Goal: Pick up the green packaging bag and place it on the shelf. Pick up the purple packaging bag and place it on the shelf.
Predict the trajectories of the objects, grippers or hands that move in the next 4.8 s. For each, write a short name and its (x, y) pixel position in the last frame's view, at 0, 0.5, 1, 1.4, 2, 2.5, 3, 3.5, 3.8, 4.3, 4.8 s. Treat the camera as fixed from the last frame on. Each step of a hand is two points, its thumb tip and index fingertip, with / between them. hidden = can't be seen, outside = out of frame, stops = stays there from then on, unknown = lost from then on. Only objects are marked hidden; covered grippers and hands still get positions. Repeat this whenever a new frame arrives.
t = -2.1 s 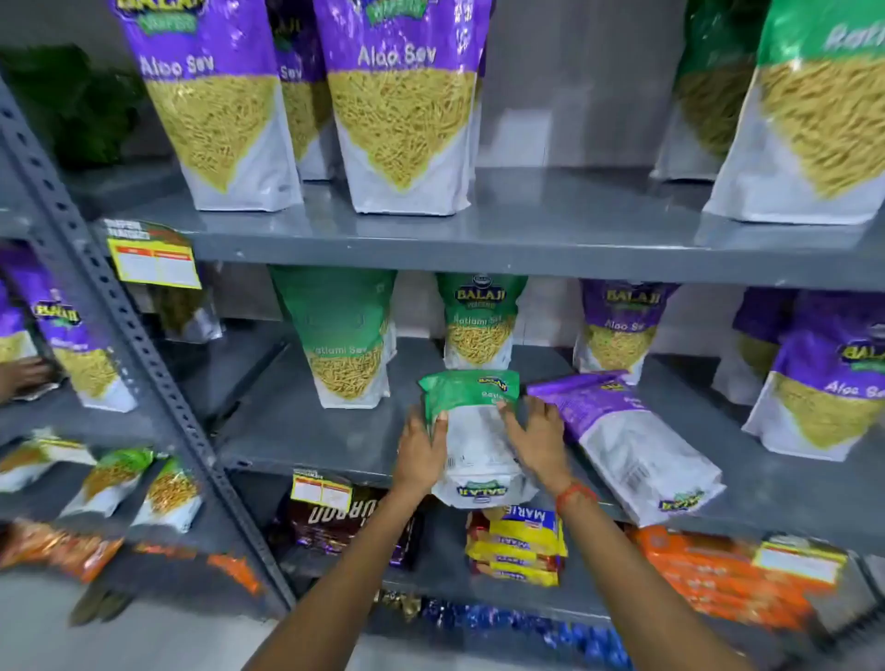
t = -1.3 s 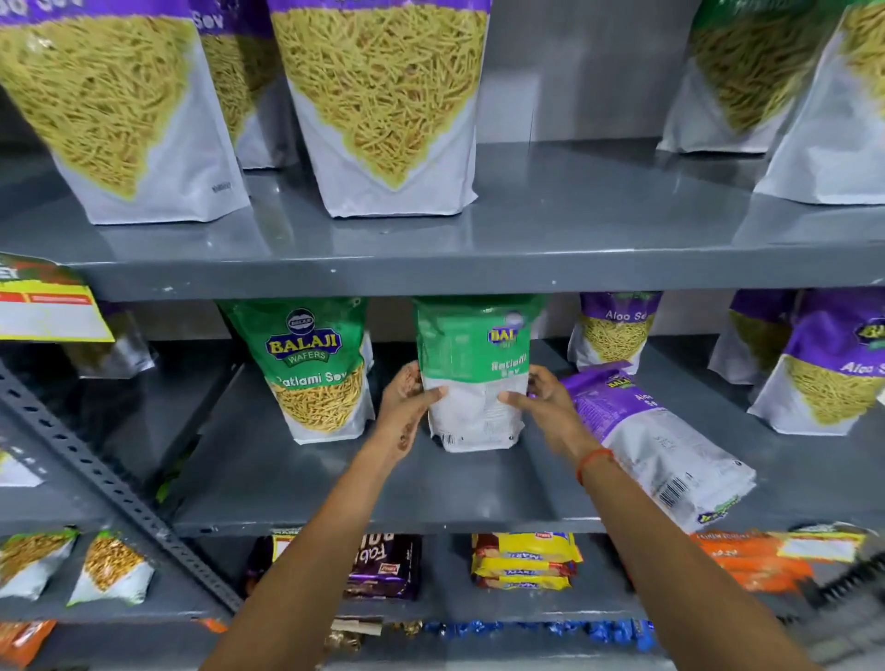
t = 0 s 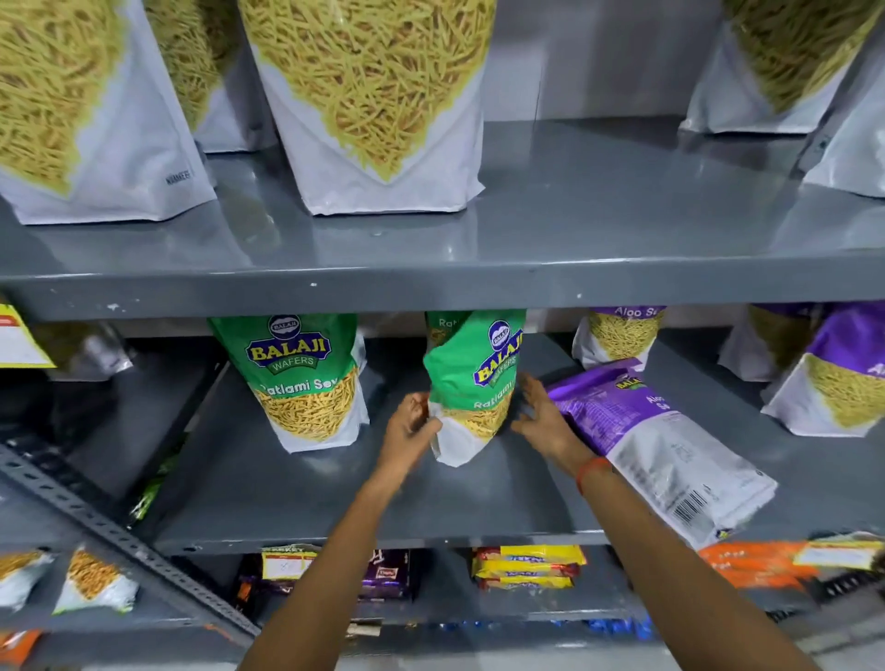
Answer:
purple Balaji Aloo Sev bag: (664, 450) (664, 450) (664, 450) (660, 448) (671, 422) (662, 376) (671, 377) (659, 382) (661, 381) (692, 362) (692, 362)
purple Balaji Aloo Sev bag: (834, 374) (834, 374) (834, 374) (834, 374) (834, 374) (834, 374) (834, 374) (834, 374) (834, 374) (834, 374) (841, 356)
left hand: (437, 427)/(436, 404) (452, 441)/(424, 411) (445, 429)/(407, 384) (592, 439)/(551, 409) (658, 439)/(662, 427) (639, 408)/(616, 392) (724, 417)/(653, 384) (630, 419)/(618, 391) (637, 440)/(625, 407) (731, 413)/(675, 359) (828, 425)/(762, 379)
right hand: (513, 431)/(523, 379) (482, 449)/(500, 400) (515, 418)/(538, 390) (625, 404)/(641, 383) (706, 419)/(703, 414) (715, 375)/(707, 374) (688, 421)/(688, 417) (697, 436)/(686, 387) (688, 430)/(691, 392) (807, 370)/(795, 353) (858, 411)/outside

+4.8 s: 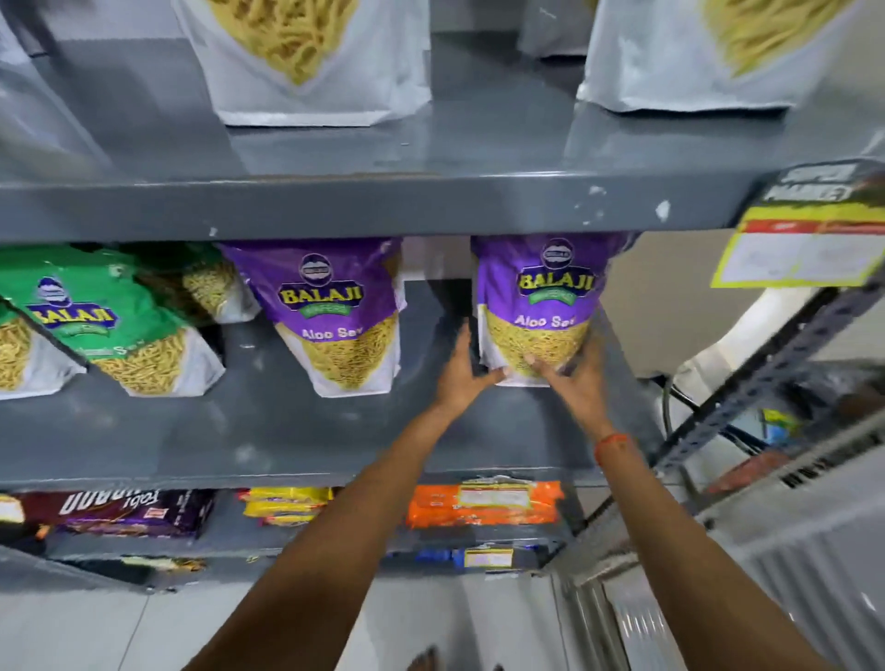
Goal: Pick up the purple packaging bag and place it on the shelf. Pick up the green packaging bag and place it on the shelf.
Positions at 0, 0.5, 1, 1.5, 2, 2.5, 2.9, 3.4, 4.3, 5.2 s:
green Balaji Ratlami Sev bag: (111, 325) (111, 325) (111, 325) (111, 325) (111, 325) (111, 325) (111, 325) (111, 325) (124, 386) (113, 378)
purple Balaji Aloo Sev bag: (332, 315) (332, 315) (332, 315) (332, 315) (342, 317) (353, 372) (349, 370) (374, 379) stops
purple Balaji Aloo Sev bag: (543, 307) (557, 352) (563, 363) (575, 371) stops
left hand: (508, 375)/(472, 330) (521, 446)/(495, 415) (526, 458)/(500, 423) (497, 433)/(436, 360) (322, 366)/(294, 331) (315, 451)/(301, 404) (309, 455)/(296, 405) (98, 373)/(20, 326) (95, 451)/(88, 406) (20, 407)/(30, 400)
right hand: (525, 361)/(570, 320) (542, 435)/(568, 387) (549, 451)/(573, 400) (595, 396)/(628, 347) (355, 341)/(405, 319) (332, 431)/(368, 410) (326, 433)/(364, 406) (113, 359)/(131, 318) (104, 430)/(153, 399) (162, 393)/(167, 395)

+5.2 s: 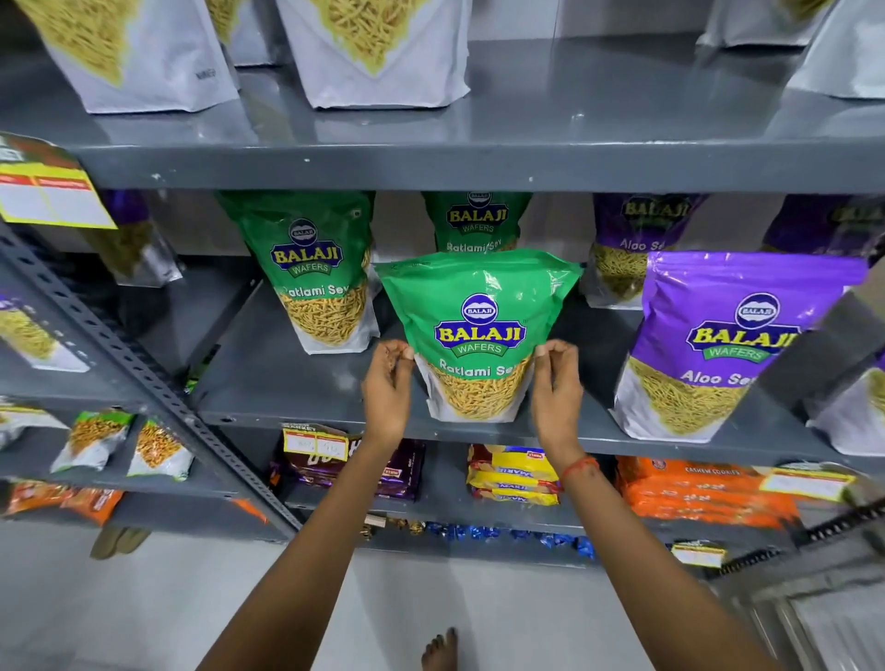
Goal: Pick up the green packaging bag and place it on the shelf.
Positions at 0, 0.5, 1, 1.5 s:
left hand: (409, 355)/(408, 350) (438, 386)/(433, 362) (280, 311)/(253, 284) (300, 334)/(294, 316)
right hand: (541, 352)/(539, 353) (540, 379)/(542, 364) (313, 296)/(321, 268) (328, 312)/(357, 296)

